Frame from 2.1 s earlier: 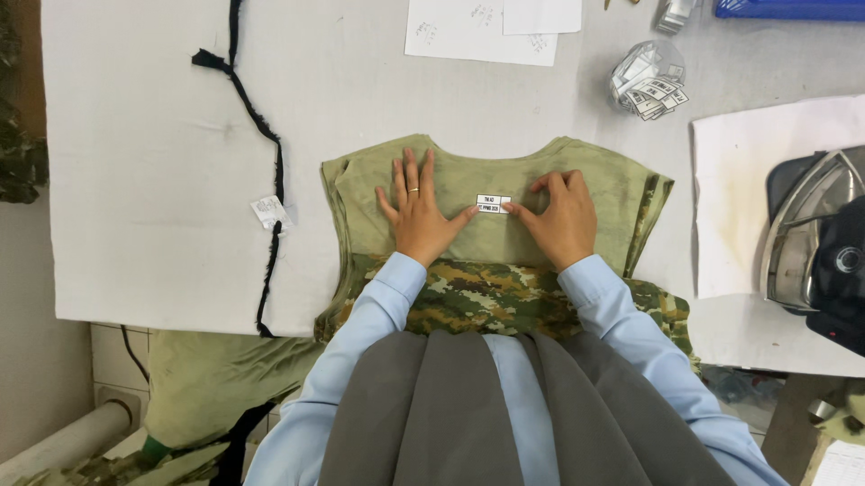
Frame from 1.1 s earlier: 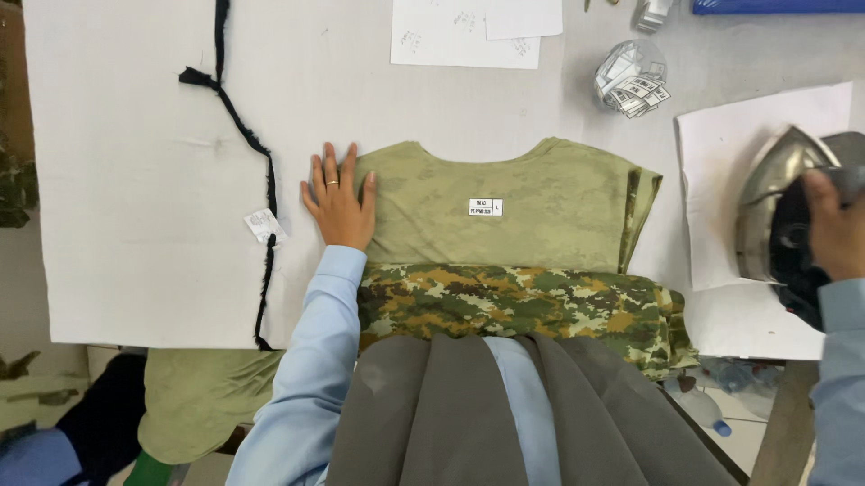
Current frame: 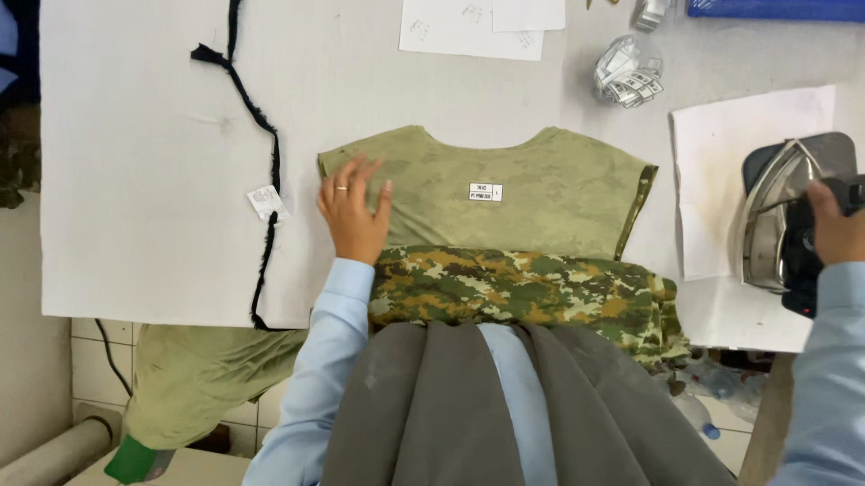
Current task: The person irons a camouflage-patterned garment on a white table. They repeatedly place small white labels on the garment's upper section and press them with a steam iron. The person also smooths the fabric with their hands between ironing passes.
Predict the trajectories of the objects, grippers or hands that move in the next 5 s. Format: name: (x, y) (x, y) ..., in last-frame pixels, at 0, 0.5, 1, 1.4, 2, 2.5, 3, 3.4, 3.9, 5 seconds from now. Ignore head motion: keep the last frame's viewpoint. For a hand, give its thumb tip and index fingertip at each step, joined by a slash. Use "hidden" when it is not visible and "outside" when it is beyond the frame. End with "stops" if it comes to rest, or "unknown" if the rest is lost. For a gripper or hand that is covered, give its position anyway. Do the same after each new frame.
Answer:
green camouflage garment panel: hidden (497, 283) (492, 214) (492, 203) (489, 204) stops
small white printed label: hidden hidden hidden hidden hidden (636, 80) (515, 206) (471, 191) (479, 191) (480, 194)
left hand: (392, 192)/(381, 172) (490, 301)/(479, 274) (373, 167)/(369, 157) (380, 152)/(371, 154) (460, 213)/(462, 171) (425, 173)/(408, 132) (502, 229)/(523, 203) (479, 216)/(461, 171) (467, 207)/(419, 155) (368, 175)/(340, 147)
right hand: (826, 171)/(814, 207) (513, 267)/(519, 265) (593, 171)/(605, 167) (615, 163)/(622, 160) (537, 221)/(555, 177) (626, 85)/(638, 78) (501, 216)/(512, 197) (484, 198)/(488, 189) (497, 204)/(528, 186) (835, 176)/(816, 181)

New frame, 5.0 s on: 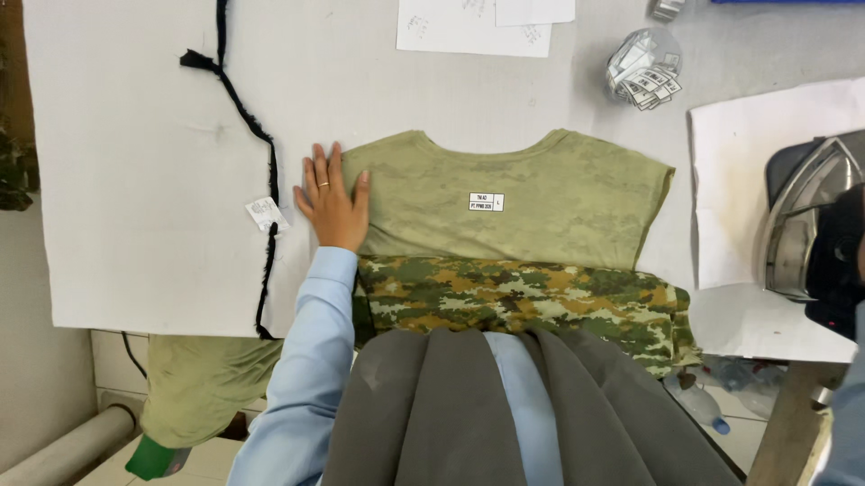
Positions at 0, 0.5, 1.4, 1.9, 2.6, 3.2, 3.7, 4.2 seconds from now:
steam iron with black handle: (819, 229) (516, 203) (713, 221) (826, 231) stops
green camouflage garment panel: hidden hidden hidden (507, 292) (502, 219) (492, 215) stops
left hand: (367, 184)/(338, 155) (339, 184)/(327, 161) (356, 203)/(347, 181) (503, 327)/(501, 297) (383, 197)/(372, 188) (373, 182)/(360, 180) (432, 192)/(411, 152) (429, 192)/(400, 151)
right hand: outside/(845, 177) (464, 244)/(470, 202) unknown

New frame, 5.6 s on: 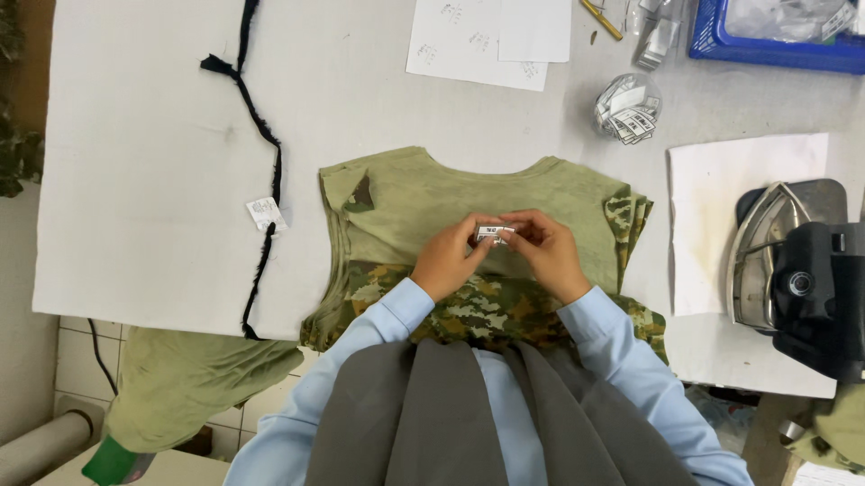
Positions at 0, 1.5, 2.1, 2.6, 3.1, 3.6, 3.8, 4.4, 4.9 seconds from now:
steam iron with black handle: (792, 273) (793, 263) (557, 222) (638, 237) (714, 255) (797, 274) stops
green camouflage garment panel: hidden hidden hidden hidden hidden (491, 302) (497, 296) (501, 235) (492, 229)
small white printed label: (495, 235) (487, 214) (487, 214) (487, 214) (487, 214) (487, 214) (487, 214) hidden hidden
left hand: (493, 246)/(498, 228) (397, 196)/(372, 166) (365, 193)/(357, 171) (358, 193)/(352, 179) (396, 212)/(386, 195) (467, 326)/(466, 306) (399, 294)/(402, 284) (392, 181)/(383, 176) (473, 226)/(473, 185)
right hand: (500, 238)/(507, 223) (845, 224)/(846, 218) (515, 241)/(532, 205) (615, 226)/(647, 204) unknown

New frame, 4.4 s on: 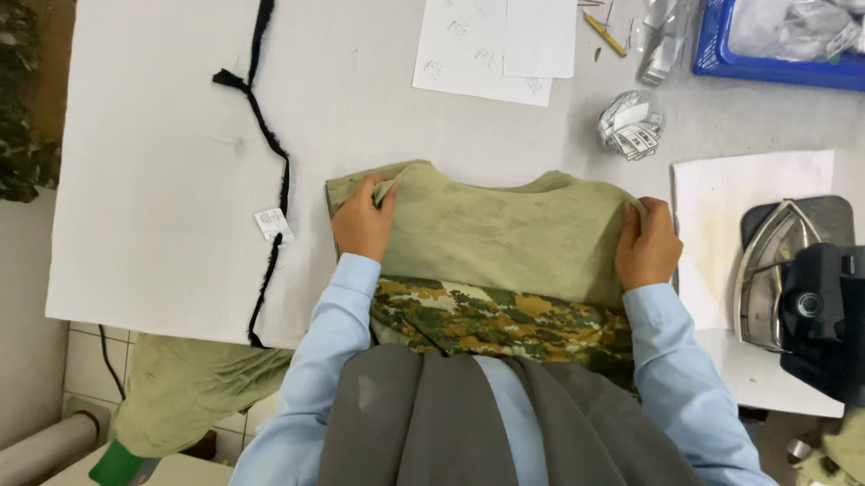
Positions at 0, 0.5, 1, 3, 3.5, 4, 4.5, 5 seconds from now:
steam iron with black handle: (800, 289) (800, 289) (800, 289) (801, 280) (536, 232) (694, 251) (800, 284) (800, 284)
small white printed label: hidden hidden (596, 160) (492, 221) stops
left hand: (396, 192)/(387, 187) (476, 237)/(475, 197) (489, 234)/(477, 192) (392, 197)/(374, 168) (374, 194)/(371, 172) (372, 193)/(369, 173) (417, 231)/(406, 205) (453, 317)/(454, 305)
right hand: (628, 209)/(641, 207) (615, 186)/(622, 181) (578, 168)/(589, 157) (830, 242)/(839, 257) (497, 255)/(509, 214) (675, 226)/(714, 216) (651, 278)/(691, 262) (516, 340)/(535, 328)

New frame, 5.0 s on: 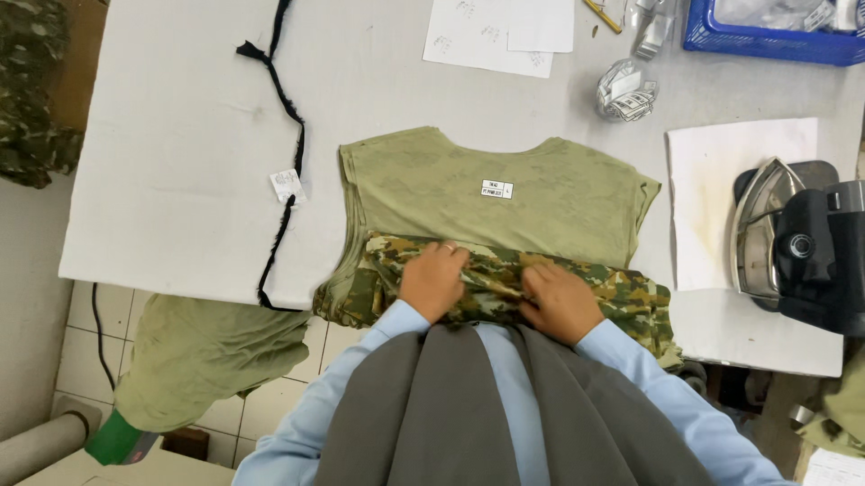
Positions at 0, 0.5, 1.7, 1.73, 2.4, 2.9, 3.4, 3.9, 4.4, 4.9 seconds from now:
green camouflage garment panel: (495, 274) (506, 217) (503, 206) stops
small white printed label: hidden hidden hidden hidden hidden hidden (640, 111) (520, 156) (523, 191) (516, 196)
left hand: (460, 281)/(461, 270) (422, 157)/(400, 157) (475, 211)/(478, 171) (469, 206)/(470, 165) (464, 202)/(465, 162) (455, 180)/(447, 157) (453, 186)/(440, 157) (525, 212)/(525, 173) (509, 198)/(517, 190) (515, 200)/(508, 187)
right hand: (520, 305)/(540, 294) (611, 184)/(620, 188) (553, 198)/(574, 159) (557, 194)/(581, 157) (541, 211)/(544, 182) (633, 114)/(649, 106) (636, 112)/(644, 106) (531, 176)/(532, 165) (517, 204)/(532, 191) (517, 210)/(522, 190)

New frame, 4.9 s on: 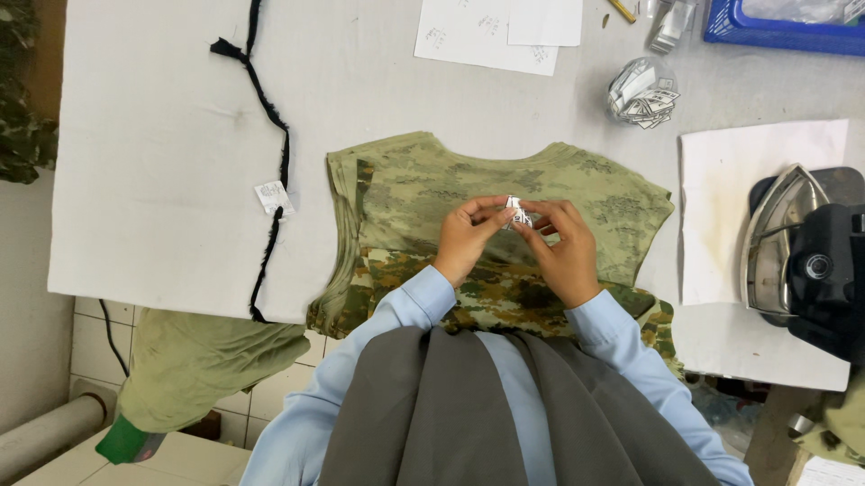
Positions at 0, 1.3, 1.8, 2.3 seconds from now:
small white printed label: (518, 212) (497, 204) stops
left hand: (516, 219)/(510, 202) (481, 209)/(436, 160) (482, 213)/(441, 160) (393, 177)/(380, 147)
right hand: (519, 230)/(524, 210) (514, 216)/(543, 209) (512, 216)/(544, 209) (834, 212)/(815, 232)

